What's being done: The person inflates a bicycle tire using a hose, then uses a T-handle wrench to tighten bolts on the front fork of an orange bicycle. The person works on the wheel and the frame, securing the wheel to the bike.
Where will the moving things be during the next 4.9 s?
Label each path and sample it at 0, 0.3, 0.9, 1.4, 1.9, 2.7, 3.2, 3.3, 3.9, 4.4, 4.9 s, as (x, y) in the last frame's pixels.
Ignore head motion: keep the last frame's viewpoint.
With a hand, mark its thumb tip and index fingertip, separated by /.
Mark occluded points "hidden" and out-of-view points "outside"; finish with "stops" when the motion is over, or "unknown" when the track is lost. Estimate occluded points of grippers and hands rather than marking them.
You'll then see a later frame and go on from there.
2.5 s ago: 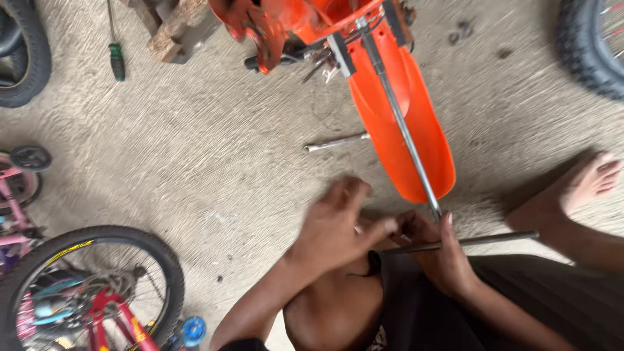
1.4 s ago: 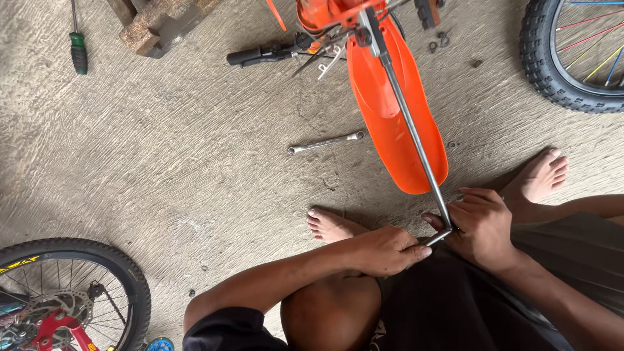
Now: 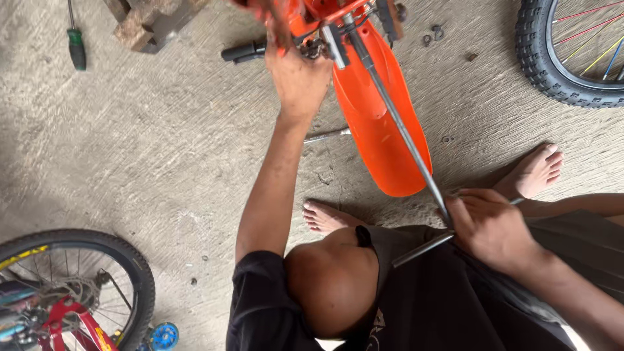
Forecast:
metal T-handle socket wrench: (406, 138) (409, 130) (390, 133) (396, 130) (428, 177) (491, 43) (456, 86) (469, 84) (451, 116) (481, 109) (468, 85)
left hand: (329, 32)/(297, 10) (331, 24)/(295, 5) (344, 28)/(292, 5) (345, 24)/outside (330, 21)/outside (305, 101)/(258, 71) (356, 65)/(352, 18) (354, 56)/(352, 16) (364, 28)/(354, 14) (362, 33)/(352, 17) (377, 50)/(361, 13)
right hand: (451, 209)/(453, 202) (454, 205)/(454, 192) (399, 207)/(409, 203) (417, 206)/(424, 201) (487, 253)/(487, 237) (523, 123)/(514, 123) (538, 76)/(521, 90) (557, 71)/(537, 88) (498, 128)/(490, 129) (544, 101)/(524, 114) (546, 83)/(528, 103)

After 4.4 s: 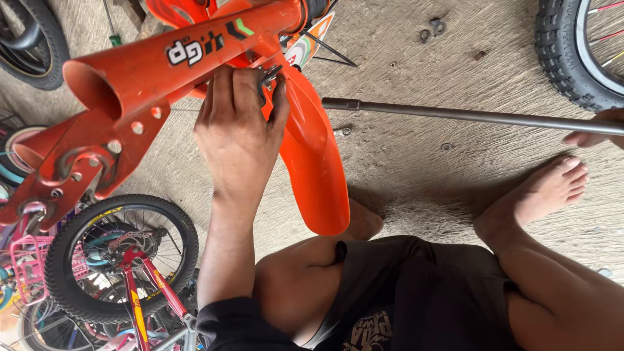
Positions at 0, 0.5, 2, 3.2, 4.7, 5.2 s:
metal T-handle socket wrench: (487, 117) (470, 90) (452, 36) (384, 148) (413, 119) (382, 138)
left hand: (279, 83)/(253, 79) (302, 95)/(261, 75) (307, 88)/(265, 73) (281, 103)/(253, 63) (268, 53)/(262, 51) (246, 107)/(247, 76)
right hand: (567, 115)/(541, 127) (565, 96)/(541, 117) (532, 52)/(531, 56) (437, 225)/(448, 208) (514, 184)/(484, 195) (458, 215)/(457, 190)

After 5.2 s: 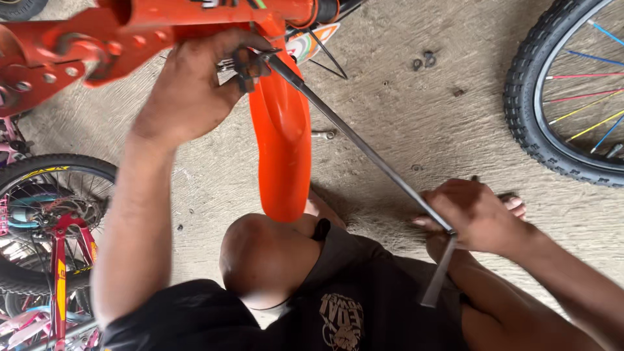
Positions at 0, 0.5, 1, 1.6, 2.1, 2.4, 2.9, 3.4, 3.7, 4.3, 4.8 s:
metal T-handle socket wrench: (363, 146) (375, 136) (391, 136) (364, 152) (363, 153) (364, 190) (465, 132) (478, 176) (421, 150) stops
left hand: (252, 77)/(262, 48) (268, 57)/(268, 46) (267, 53)/(269, 47) (289, 84)/(257, 21) (307, 71)/(273, 26) (296, 82)/(267, 40) (281, 110)/(245, 100) (302, 68)/(254, 49) (308, 48)/(273, 26) (290, 63)/(263, 43) (297, 93)/(264, 80)
right hand: (419, 225)/(423, 201) (436, 202)/(431, 197) (448, 220)/(441, 208) (403, 240)/(395, 226) (408, 238)/(399, 223) (408, 247)/(402, 231) (502, 203)/(499, 187) (486, 191)/(483, 170) (378, 85)/(388, 63) (310, 55)/(321, 25) (457, 94)/(467, 67)

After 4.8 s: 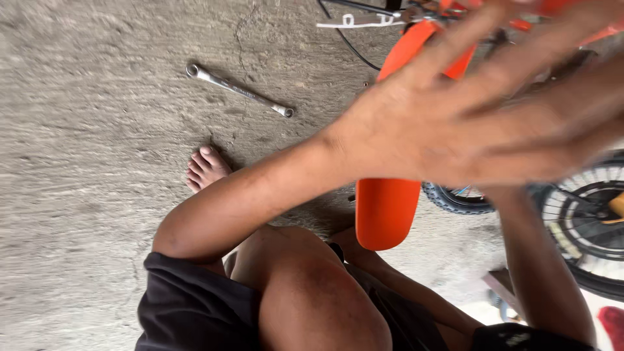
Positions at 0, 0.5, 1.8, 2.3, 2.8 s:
left hand: (522, 120)/(583, 106) (500, 99)/(433, 19) (426, 76)/outside unknown
right hand: (466, 139)/(471, 119) (409, 130)/(414, 113) (516, 87)/(544, 75) (523, 117)/(604, 13) (476, 69)/(492, 4)

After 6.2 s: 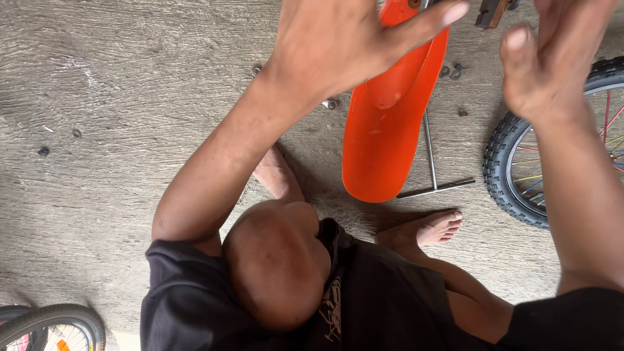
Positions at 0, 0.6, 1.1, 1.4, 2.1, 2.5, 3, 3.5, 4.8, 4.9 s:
metal T-handle socket wrench: (429, 146) (433, 140) (513, 166) (443, 162) (394, 131) (386, 125) (366, 145) (364, 126) (384, 137) (382, 130)
left hand: (436, 18)/outside (384, 26)/outside (418, 70)/(414, 56) (450, 96)/(438, 101) (414, 76)/(402, 76) (404, 71)/(403, 78) (400, 40)/(413, 62) (391, 19)/(397, 62) (405, 18)/(418, 55) (419, 24)/(417, 47)
right hand: (508, 29)/(529, 12) (431, 159)/(440, 150) (488, 228)/(482, 220) (431, 226)/(424, 228) (370, 190)/(381, 183) (358, 194)/(377, 176) (342, 251)/(333, 202) (320, 219)/(308, 226) (358, 225)/(350, 229) (351, 225)/(342, 223)

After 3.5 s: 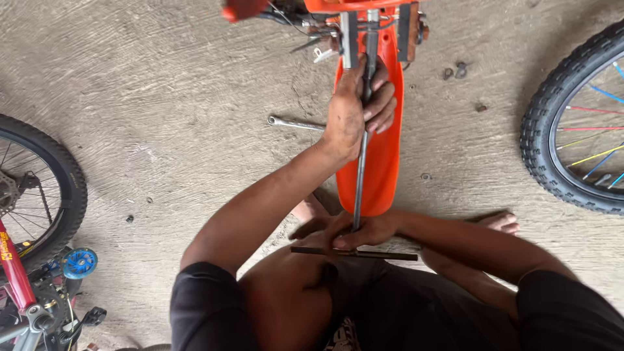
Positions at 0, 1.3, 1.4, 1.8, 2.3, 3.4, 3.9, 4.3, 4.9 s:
metal T-handle socket wrench: (363, 151) (387, 157) (380, 152) (374, 155) (382, 151) (396, 151) (385, 153) (382, 151) (391, 152)
left hand: (359, 55)/(375, 89) (368, 52)/(392, 79) (381, 55)/(388, 72) (385, 70)/(383, 78) (395, 87)/(377, 91) (404, 102)/(385, 99) (395, 94)/(386, 100) (393, 90)/(380, 105) (406, 107)/(376, 108)
right hand: (342, 246)/(335, 253) (387, 244)/(382, 249) (377, 246)/(369, 245) (370, 256)/(369, 253) (385, 255)/(373, 252) (390, 265)/(386, 258) (379, 257)/(369, 253) (376, 259)/(361, 240) (384, 265)/(381, 258)

